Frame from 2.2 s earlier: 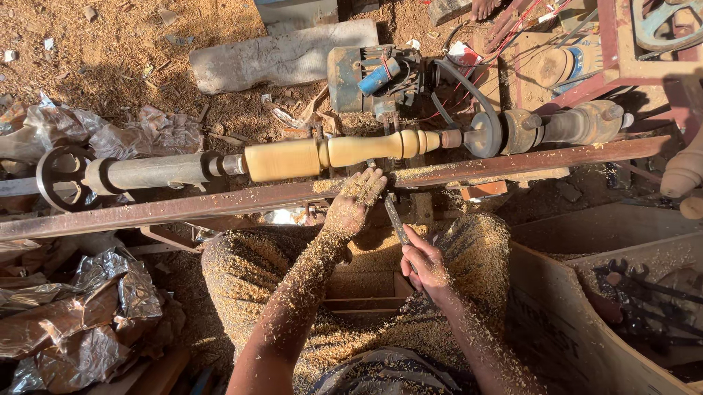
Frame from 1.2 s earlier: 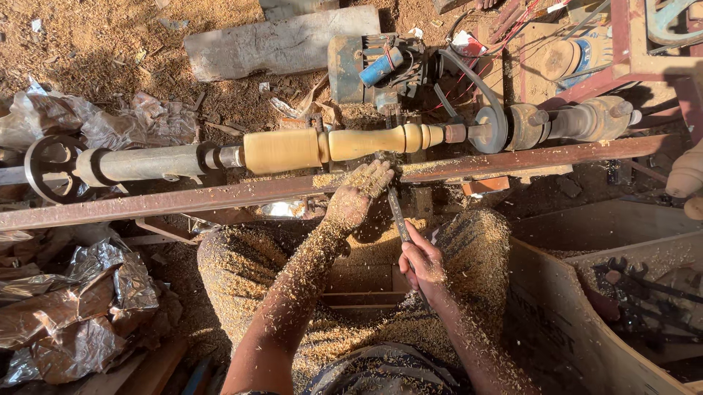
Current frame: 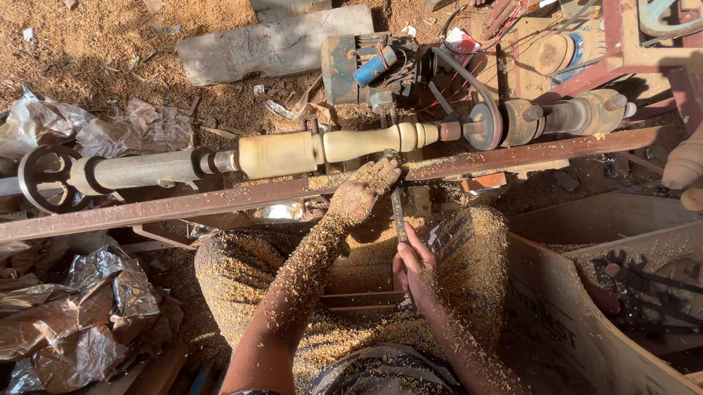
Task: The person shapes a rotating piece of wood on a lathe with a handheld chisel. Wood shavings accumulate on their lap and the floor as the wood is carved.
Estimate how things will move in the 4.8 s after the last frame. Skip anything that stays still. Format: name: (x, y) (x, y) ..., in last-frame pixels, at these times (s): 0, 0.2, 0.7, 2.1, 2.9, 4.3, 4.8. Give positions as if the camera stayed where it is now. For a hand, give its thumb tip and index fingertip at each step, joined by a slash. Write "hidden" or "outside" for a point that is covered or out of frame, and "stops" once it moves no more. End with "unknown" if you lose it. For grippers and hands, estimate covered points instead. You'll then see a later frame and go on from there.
long metal chisel: (400, 223) (400, 224) (433, 222) (440, 208) (454, 177) (416, 212) (420, 212)
left hand: (342, 201)/(350, 189) (351, 192)/(363, 178) (390, 220)/(400, 194) (378, 271)/(387, 234) (359, 299)/(365, 220) (409, 274)/(399, 245) (417, 257)/(411, 249)
right hand: (403, 248)/(407, 221) (402, 247)/(407, 223) (429, 244)/(437, 223) (440, 229)/(450, 203) (447, 192)/(456, 164) (422, 234)/(424, 205) (423, 240)/(422, 210)

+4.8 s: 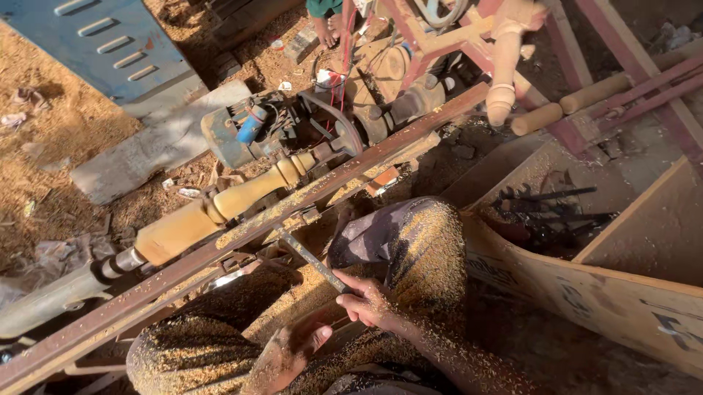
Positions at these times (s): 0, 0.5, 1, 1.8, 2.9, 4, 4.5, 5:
long metal chisel: (331, 278) (321, 263) (315, 258) (311, 268) (319, 251) stops
left hand: (329, 329)/(331, 318) (316, 308)/(298, 288) (303, 270)/(281, 236) (285, 266)/(282, 232) (290, 241)/(281, 210) stops
right hand: (341, 304)/(333, 274) (327, 284)/(326, 258) (321, 276)/(318, 250) (318, 286)/(315, 262) (326, 261)/(319, 242) stops

